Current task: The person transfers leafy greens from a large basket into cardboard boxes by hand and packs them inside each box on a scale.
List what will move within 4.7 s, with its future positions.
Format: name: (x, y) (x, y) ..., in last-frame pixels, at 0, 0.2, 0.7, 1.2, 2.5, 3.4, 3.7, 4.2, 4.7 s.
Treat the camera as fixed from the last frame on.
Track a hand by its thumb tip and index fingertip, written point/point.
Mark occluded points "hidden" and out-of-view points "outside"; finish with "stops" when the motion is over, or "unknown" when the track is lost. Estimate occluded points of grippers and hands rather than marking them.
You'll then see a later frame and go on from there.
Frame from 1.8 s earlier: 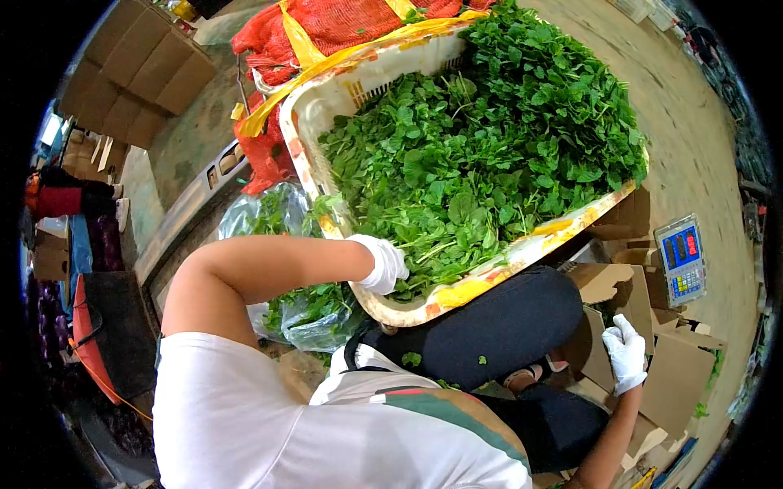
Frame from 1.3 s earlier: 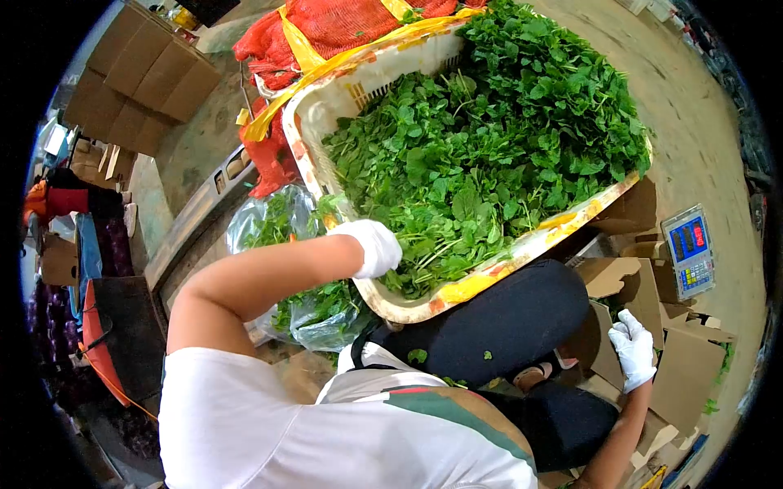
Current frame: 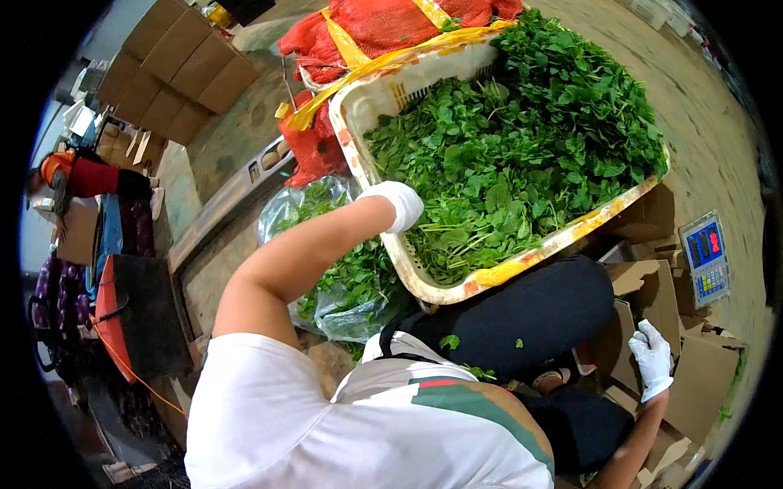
large bunch of leafy greens: hidden hidden hidden hidden (528, 175) (553, 160) (516, 124) (456, 145) (461, 146)
left hand: (400, 225)/(394, 220) (393, 208)/(392, 205) (488, 248)/(472, 199) (480, 242)/(476, 210) (532, 174)/(553, 161) (539, 163)/(544, 163) (470, 102)/(479, 82) (399, 159)/(400, 123) (482, 211)/(487, 144)

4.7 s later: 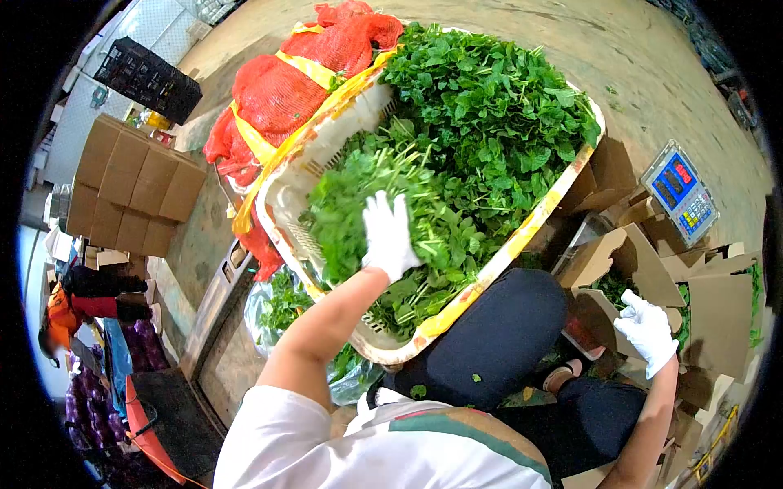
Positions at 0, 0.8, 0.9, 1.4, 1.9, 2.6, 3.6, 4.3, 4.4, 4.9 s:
large bunch of leafy greens: (373, 208) (327, 193) (315, 194) (342, 204) (344, 225) (347, 249) (709, 200) (639, 269) (631, 272) (619, 282)
left hand: (417, 259)/(396, 195) (273, 185)/(282, 176) (265, 187)/(274, 176) (349, 208)/(353, 178) (378, 280)/(389, 229) (359, 266)/(377, 262) (699, 288)/(725, 257) (631, 302)/(637, 307) (630, 309)/(630, 313) (653, 291)/(658, 288)
right hand: (619, 324)/(626, 295) (638, 334)/(646, 307) (633, 328)/(640, 301) (510, 288)/(511, 262) (389, 175)/(397, 159) (346, 258)/(384, 220) (728, 260)/(725, 229) (654, 306)/(665, 280) (651, 309)/(654, 291) (607, 305)/(610, 301)

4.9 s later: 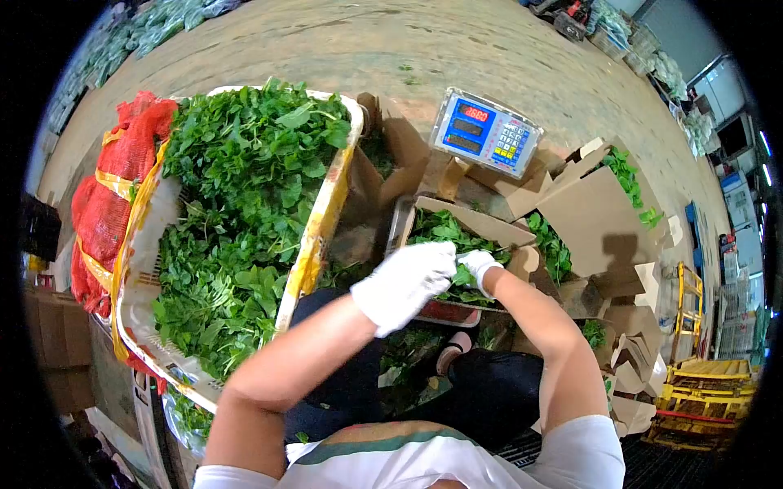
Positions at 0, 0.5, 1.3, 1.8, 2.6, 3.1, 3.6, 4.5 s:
bunch of leafy greens: hidden hidden (169, 300) (179, 302) (235, 243) (226, 242) (248, 239) (231, 254)
left hand: (444, 263)/(454, 254) (166, 267)/(168, 252) (208, 307)/(195, 289) (205, 309)/(200, 299) (263, 276)/(265, 270) (274, 265)/(280, 256) (276, 272)/(274, 270) (275, 275)/(270, 278)
right hand: (454, 275)/(457, 269) (464, 274)/(466, 271) (480, 288)/(473, 255) (477, 298)/(476, 264) (480, 296)/(471, 263) (471, 298)/(464, 263) stops

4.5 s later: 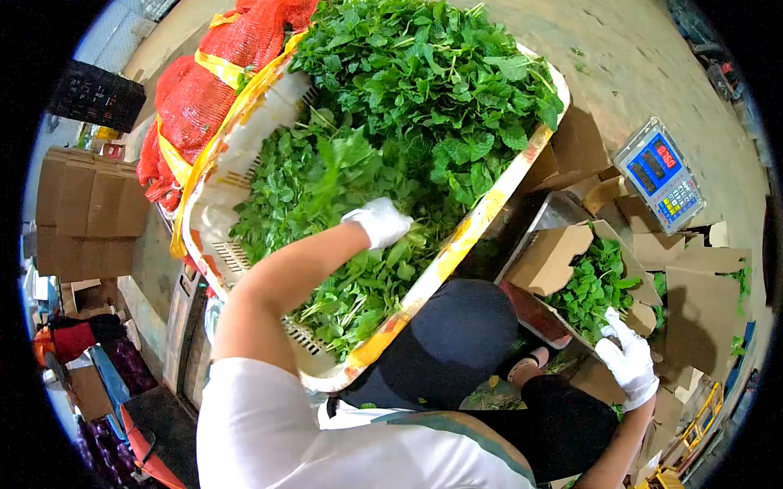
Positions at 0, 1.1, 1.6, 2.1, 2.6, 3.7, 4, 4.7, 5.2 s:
bunch of leafy greens: (355, 183) (359, 185) (351, 177) (311, 130) (626, 246) (626, 306) (602, 289) (626, 318) (579, 284)
left hand: (401, 225)/(392, 226) (411, 223)/(416, 220) (395, 210)/(393, 201) (274, 129)/(279, 105) (635, 287)/(655, 234) (623, 343)/(651, 341) (589, 328)/(625, 306) (616, 329)/(646, 315) (557, 277)/(579, 259)
right hand: (600, 349)/(611, 315) (599, 348)/(610, 314) (603, 351)/(614, 317) (605, 363)/(623, 325) (621, 378)/(639, 345) (651, 335)/(650, 343) (632, 322)/(631, 325) (621, 365)/(664, 334) (587, 323)/(600, 294)

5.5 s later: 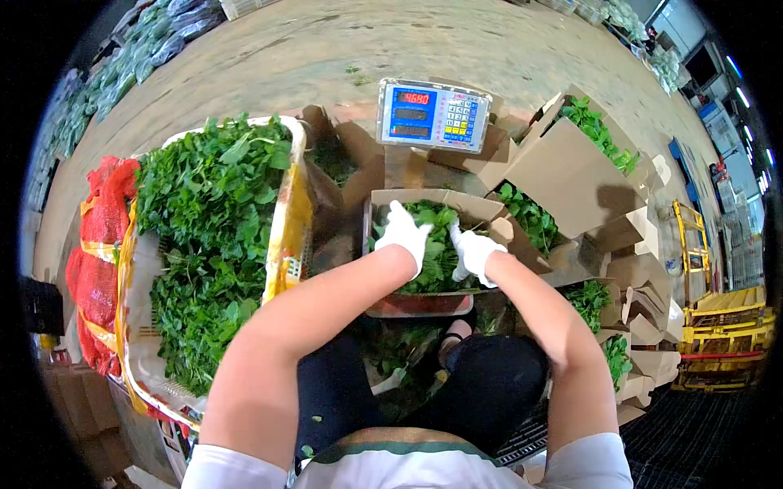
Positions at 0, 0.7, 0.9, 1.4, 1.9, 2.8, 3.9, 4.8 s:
left hand: (408, 239)/(417, 218) (194, 267)/(202, 261) (249, 290)/(252, 276) (271, 290)/(288, 273) (241, 312)/(240, 311) (261, 304)/(261, 304) (277, 295)/(279, 294) (284, 298)/(284, 291)
right hand: (462, 275)/(455, 224) (416, 307)/(422, 273) (413, 304)/(418, 273) (410, 295)/(411, 266) unknown

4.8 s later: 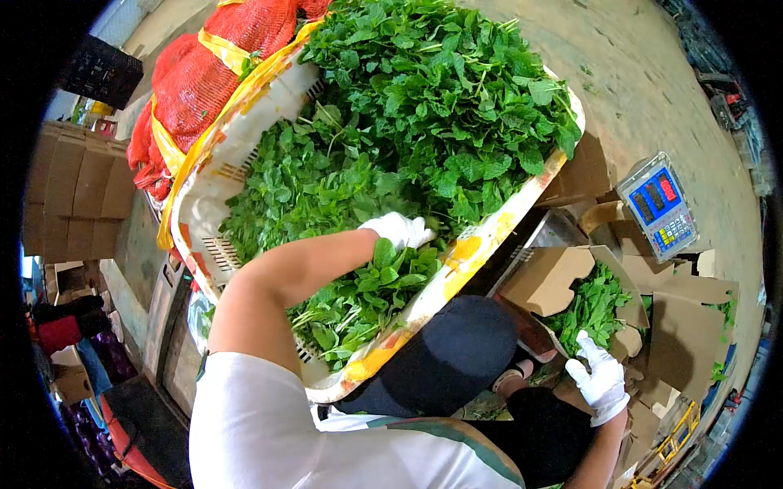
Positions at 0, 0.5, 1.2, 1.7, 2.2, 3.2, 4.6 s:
bunch of leafy greens: (373, 205) (374, 197) (400, 137) (623, 321) (609, 338) (589, 313) (583, 311)
left hand: (428, 245)/(426, 234) (420, 227)/(418, 225) (366, 83)/(400, 72) (637, 343)/(660, 335) (607, 355)/(640, 345) (579, 311)/(577, 299) (547, 330)/(596, 313)
right hand: (571, 365)/(585, 334) (574, 367)/(591, 334) (588, 386)/(607, 354) (661, 399)/(669, 384) (656, 403)/(663, 388) (570, 347)/(605, 307) (596, 320)/(604, 307)

